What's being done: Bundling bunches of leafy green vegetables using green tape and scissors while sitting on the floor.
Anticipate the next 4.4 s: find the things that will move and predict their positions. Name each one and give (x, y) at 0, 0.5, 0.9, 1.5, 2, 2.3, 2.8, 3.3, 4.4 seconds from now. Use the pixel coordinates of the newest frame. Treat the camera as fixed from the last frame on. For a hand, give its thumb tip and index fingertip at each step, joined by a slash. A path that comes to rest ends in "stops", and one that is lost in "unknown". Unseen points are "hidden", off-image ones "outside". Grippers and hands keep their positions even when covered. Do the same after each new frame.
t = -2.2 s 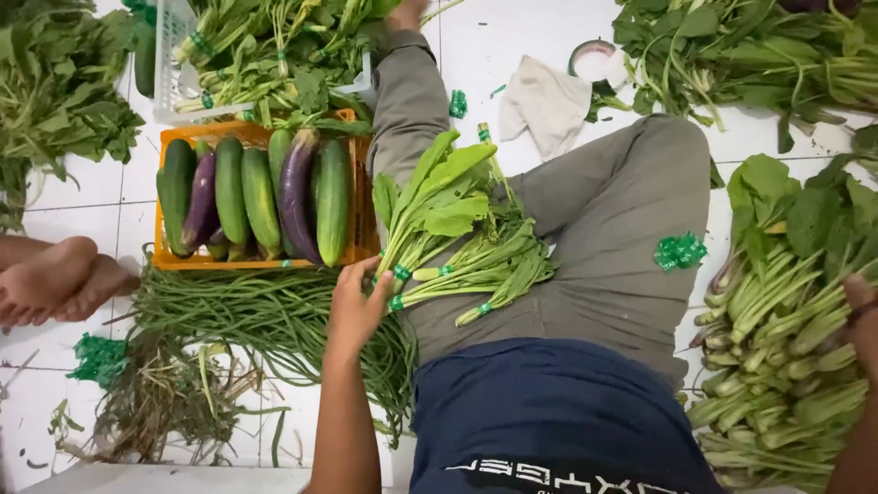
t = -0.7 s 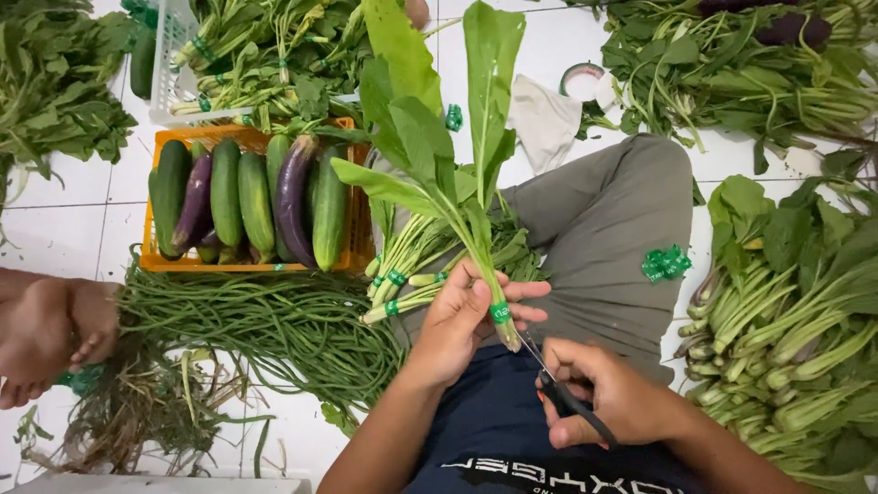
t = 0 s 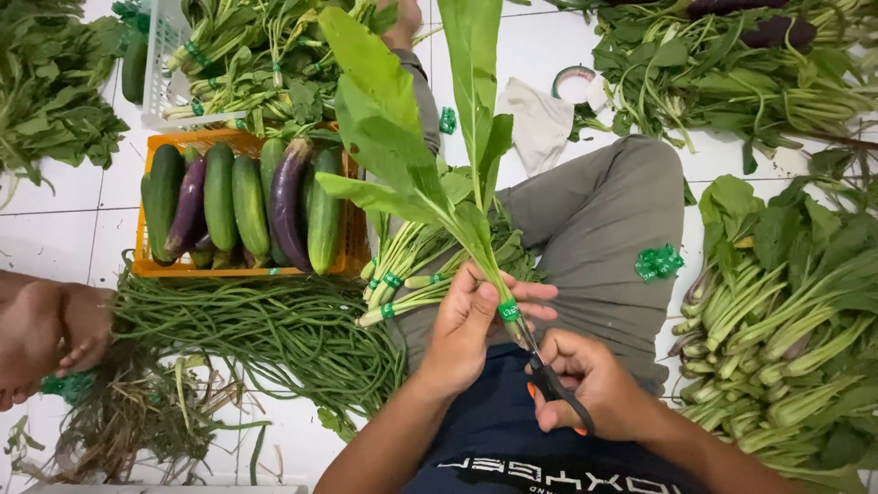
black and orange scissors: (547, 379) (629, 323) (580, 326) (593, 300) (742, 248) (654, 292) (550, 329) (853, 289) (811, 297)
large-leaved bunch of greens: (446, 206) (444, 207) (452, 214) (395, 254) (356, 280) (360, 279) (424, 283) (748, 138) hidden
strip of green tape: (509, 310) (519, 318) (526, 323) (533, 320) (715, 237) (668, 264) (694, 293) (694, 293) hidden
left hand: (489, 288)/(509, 284) (488, 292)/(509, 284) (509, 302)/(531, 300) (461, 301)/(465, 337) (411, 308)/(450, 314) (415, 306)/(455, 306) (528, 310)/(539, 264) (483, 301)/(489, 260) (428, 310)/(398, 274)
right hand: (544, 426)/(540, 376) (586, 375)/(605, 310) (541, 335)/(569, 297) (556, 318)/(581, 285) (732, 254)/(764, 231) (645, 306)/(648, 277) (530, 347)/(532, 310) (804, 271)/(873, 254) (788, 280)/(835, 276)

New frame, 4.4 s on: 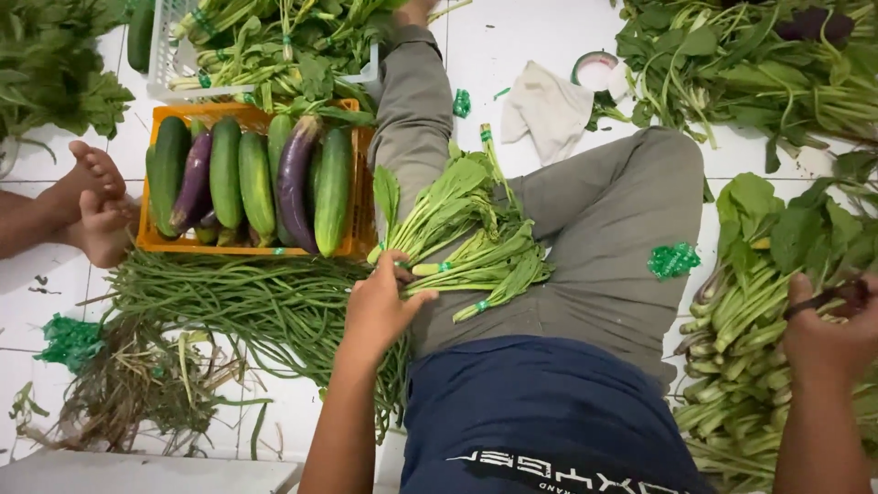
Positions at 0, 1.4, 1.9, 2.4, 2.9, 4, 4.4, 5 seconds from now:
black and orange scissors: (827, 299) (628, 379) (577, 385) (565, 366) (613, 321) (589, 322) (617, 304) (742, 250)
small bunch of greens: (509, 285) (498, 261) (509, 263) (516, 265) (532, 270) (542, 268) (545, 267) (443, 244)
strip of green tape: (481, 306) (509, 292) (520, 298) (529, 298) (547, 317) (545, 311) (556, 311) (718, 238)
left hand: (434, 299)/(404, 261) (508, 307)/(521, 291) (518, 312)/(534, 298) (530, 318)/(546, 303) (544, 325)/(563, 303) (542, 313)/(547, 281) (532, 292)/(530, 292) (431, 261)/(455, 270)
right hand: (804, 282)/(854, 279) (615, 446)/(597, 350) (566, 439)/(580, 383) (555, 413)/(574, 362) (574, 346)/(611, 299) (552, 317)/(583, 295) (570, 317)/(601, 290) (728, 254)/(761, 237)

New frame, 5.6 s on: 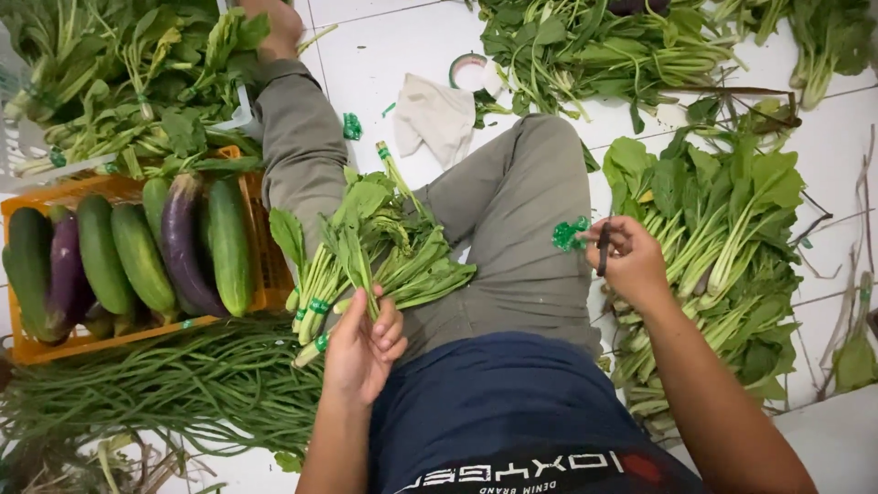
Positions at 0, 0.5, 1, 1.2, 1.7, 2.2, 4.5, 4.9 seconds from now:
black and orange scissors: (604, 244) (507, 296) (531, 278) (537, 265) (557, 250) (581, 255) (735, 251) (709, 235)
small bunch of greens: (359, 268) (456, 260) (443, 264) (430, 264) (435, 268) (390, 272) hidden hidden
strip of green tape: hidden hidden (473, 297) (464, 292) (518, 267) (574, 233) hidden hidden
left hand: (359, 289)/(379, 291) (502, 320)/(479, 298) (470, 304)/(466, 299) (457, 297)/(455, 295) (470, 317)/(461, 295) (428, 309)/(420, 297) (316, 313)/(301, 301) (304, 308)/(285, 296)
right hand: (587, 249)/(596, 227) (481, 309)/(489, 273) (498, 305)/(503, 274) (499, 292)/(508, 262) (526, 270)/(540, 243) (582, 264)/(577, 237) (734, 221)/(721, 230) (687, 215)/(721, 189)

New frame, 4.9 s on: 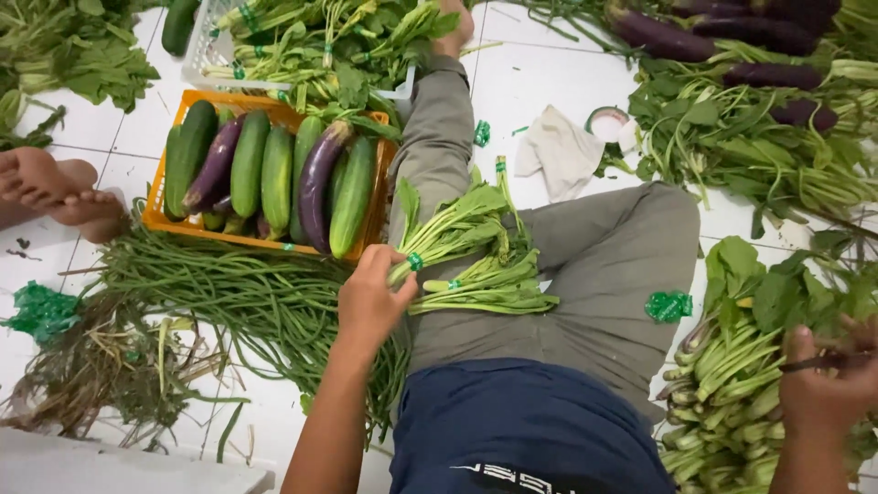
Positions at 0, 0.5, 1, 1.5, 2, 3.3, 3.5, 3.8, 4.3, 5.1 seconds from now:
black and orange scissors: (827, 362) (801, 349) (787, 346) (771, 342) (758, 334) (642, 366) (593, 402) (582, 411) (569, 400) (640, 347)
thick bunch of greens: (450, 233) (450, 235) (466, 231) (481, 171) (382, 195) (458, 222) (503, 252) (513, 249) (523, 253) (533, 264)
thin long-stemmed bunch of greens: hidden hidden hidden hidden (423, 135) (414, 188) stops
strip of green tape: (414, 261) (421, 261) (429, 261) (421, 247) (380, 267) (477, 287) (507, 309) (523, 312) (535, 319) (535, 333)
left hand: (409, 279)/(399, 262) (427, 276)/(417, 291) (432, 276)/(420, 253) (414, 256)/(422, 252) (364, 268)/(403, 266) (497, 327)/(495, 258) (520, 359)/(520, 290) (534, 374)/(535, 294) (548, 385)/(549, 309) (551, 387)/(557, 322)
right hand: (807, 334)/(859, 321) (777, 324)/(844, 301) (761, 326)/(831, 298) (743, 322)/(814, 308) (717, 320)/(786, 312) (605, 401)/(632, 337) (566, 442)/(582, 389) (582, 470)/(555, 406) (561, 452)/(558, 400) (610, 383)/(617, 338)

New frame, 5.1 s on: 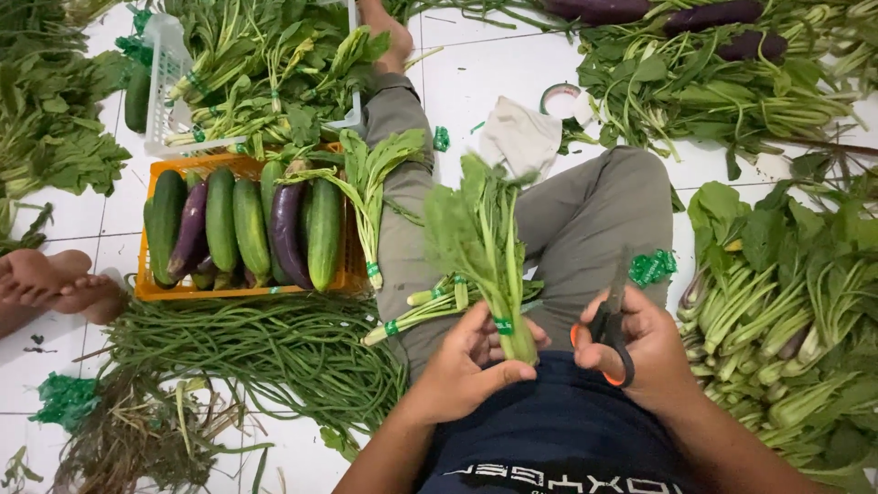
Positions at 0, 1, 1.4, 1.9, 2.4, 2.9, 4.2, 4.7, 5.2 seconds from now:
black and orange scissors: (609, 321) (594, 310) (598, 309) (703, 270) (649, 292) (603, 293) (834, 325) outside (825, 313)
thick bunch of greens: (490, 261) (509, 255) (485, 258) (401, 244) (390, 242) (480, 252) (854, 293) hidden hidden
strip of green tape: (503, 327) (528, 320) (526, 320) (641, 279) (648, 266) hidden (674, 271) stops
left hand: (526, 376)/(523, 311) (514, 343)/(514, 297) (480, 334)/(494, 306) (418, 295)/(437, 287) (406, 300)/(428, 268) (489, 315)/(520, 323) (421, 303)/(428, 284) (388, 303)/(385, 279) (369, 287)/(354, 276)
right hand: (584, 362)/(588, 316) (546, 329)/(569, 297) (554, 327)/(584, 293) (681, 278)/(706, 251) (652, 314)/(650, 275) (572, 336)/(577, 255) (806, 318)/(843, 334) (868, 322)/outside (758, 280)/(779, 275)

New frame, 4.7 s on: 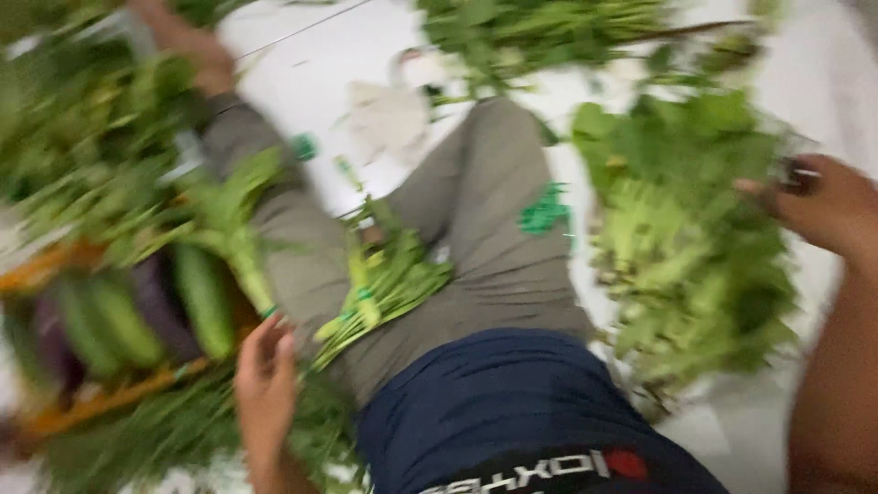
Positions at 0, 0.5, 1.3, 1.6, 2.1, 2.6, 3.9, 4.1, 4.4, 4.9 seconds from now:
black and orange scissors: (787, 181) (703, 199) (555, 230) (460, 396) (435, 430) (436, 414) (479, 349) (466, 355) (456, 360) (465, 306)
thin long-stemmed bunch of greens: (240, 247) (234, 246) (218, 268) (270, 269) (323, 271) (328, 274) (344, 291) (348, 297) (364, 302) (377, 290)
left hand: (288, 344)/(278, 318) (265, 332)/(249, 324) (244, 362)/(244, 308) (319, 371)/(305, 310) (362, 396)/(344, 333) (362, 402)/(340, 357) (381, 406)/(361, 353) (402, 393)/(371, 371) (418, 398)/(384, 379) (419, 389)/(399, 364)
right hand: (745, 191)/(791, 213) (654, 175)/(670, 163) (531, 260)/(526, 220) (454, 466)/(422, 381) outside/(433, 428) (443, 481)/(427, 411) (463, 426)/(439, 339) (439, 398)/(434, 336) (425, 389)/(416, 341) (437, 344)/(440, 305)

